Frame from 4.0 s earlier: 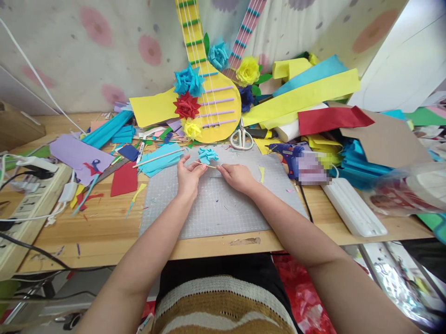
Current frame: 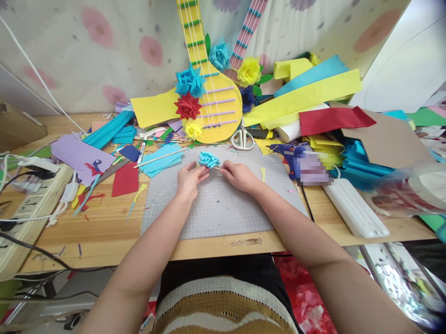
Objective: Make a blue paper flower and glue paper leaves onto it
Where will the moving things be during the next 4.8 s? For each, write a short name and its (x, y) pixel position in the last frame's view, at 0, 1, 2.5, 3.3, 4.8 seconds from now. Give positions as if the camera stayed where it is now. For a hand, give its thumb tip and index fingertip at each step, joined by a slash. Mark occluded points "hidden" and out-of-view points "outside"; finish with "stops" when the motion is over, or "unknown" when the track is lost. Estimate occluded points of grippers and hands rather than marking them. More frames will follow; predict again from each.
light blue paper flower: (208, 161) (208, 165) (208, 164) (207, 160) (197, 162)

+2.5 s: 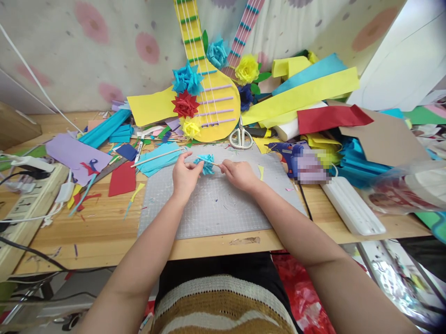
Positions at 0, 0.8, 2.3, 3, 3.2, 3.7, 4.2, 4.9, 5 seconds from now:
light blue paper flower: (206, 163) (205, 159) (195, 161) (178, 151) (177, 154) (170, 140) (201, 156) (218, 153) (218, 153)
thin wooden skewer: (216, 165) (215, 168) (217, 171) (224, 172) stops
left hand: (204, 161)/(194, 152) (203, 164)/(191, 158) (196, 160)/(194, 159) (176, 153)/(175, 150) (178, 156)/(176, 153) (174, 145)/(170, 141) (198, 163)/(204, 150) (199, 160)/(199, 144) (184, 158)/(184, 147)
right hand: (220, 166)/(222, 171) (216, 171)/(219, 172) (224, 172)/(225, 172) (227, 167)/(230, 165) (234, 153)/(235, 152) (227, 134)/(229, 130) (230, 153)/(230, 151) (236, 161)/(233, 161) (236, 161)/(233, 161)

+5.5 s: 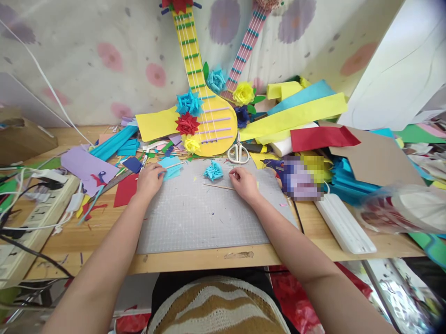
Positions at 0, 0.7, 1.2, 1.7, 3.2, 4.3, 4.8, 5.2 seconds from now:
thin wooden skewer: (223, 187) (223, 187) (223, 187) (223, 187) (231, 183) (241, 192) stops
light blue paper sheets: (169, 167) (171, 166) (172, 165) (156, 157) (212, 191) (205, 192) stops
narrow light blue paper strip: hidden hidden hidden hidden hidden (187, 190) (187, 186) (178, 189)
left hand: (162, 173)/(166, 173) (172, 173)/(167, 169) (176, 172)/(170, 166) (151, 157)/(150, 156) (212, 198)/(212, 193) (192, 183)/(188, 182) (184, 178)/(178, 172) (200, 191)/(192, 176)
right hand: (232, 175)/(230, 176) (232, 176)/(229, 177) (232, 176)/(229, 176) (232, 176)/(229, 176) (224, 178)/(221, 175) (213, 196)/(214, 180) (213, 192)/(211, 178) (213, 190)/(210, 179)

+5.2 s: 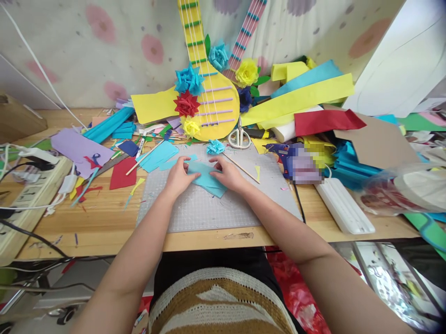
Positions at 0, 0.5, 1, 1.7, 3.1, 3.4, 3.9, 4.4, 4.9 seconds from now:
light blue paper sheets: (206, 177) (207, 178) (209, 180) (210, 169) (214, 178) (216, 177) (208, 167) stops
left hand: (199, 174)/(191, 160) (202, 176)/(192, 165) (202, 176)/(195, 167) (208, 167)/(204, 163) (198, 164)/(194, 165) (198, 166)/(195, 168) (197, 164)/(190, 162) (201, 166)/(195, 166) (196, 166)/(191, 168)
right hand: (212, 174)/(209, 163) (213, 176)/(211, 165) (213, 183)/(212, 161) (211, 171)/(215, 159) (213, 169)/(217, 170) (217, 166)/(219, 167) (218, 163)/(223, 158) (218, 169)/(223, 160) (219, 166)/(223, 164)

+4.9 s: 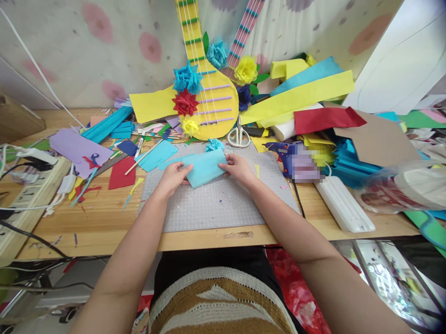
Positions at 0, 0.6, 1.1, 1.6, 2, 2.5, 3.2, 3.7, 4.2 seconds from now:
left hand: (195, 165)/(190, 167) (193, 171)/(186, 165) (195, 174)/(185, 164) (195, 171)/(185, 165) (199, 174)/(192, 166) (199, 167)/(193, 166) (200, 168)/(196, 167) (208, 168)/(206, 167) (207, 163)/(207, 161)

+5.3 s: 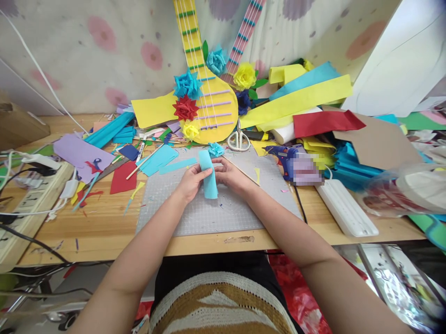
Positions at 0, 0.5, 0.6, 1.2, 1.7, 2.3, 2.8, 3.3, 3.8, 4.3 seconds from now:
light blue paper sheets: (208, 174) (205, 176) (205, 176) (202, 184) (205, 185) (207, 185) (207, 178) (206, 172) (205, 177) (203, 183)
left hand: (214, 169)/(213, 167) (212, 170)/(208, 169) (212, 170)/(208, 170) (208, 183)/(203, 181) (206, 174)/(207, 171) (210, 176)/(208, 178) (212, 177)/(205, 172) (209, 169)/(204, 166) (213, 173)/(203, 166) (196, 161)/(185, 160)
right hand: (210, 174)/(212, 164) (210, 175)/(213, 165) (210, 175)/(213, 166) (216, 174)/(213, 164) (215, 172)/(219, 173) (215, 169)/(222, 170) (211, 170)/(220, 161) (208, 169)/(214, 167) (205, 178)/(212, 179) (204, 187)/(211, 187)

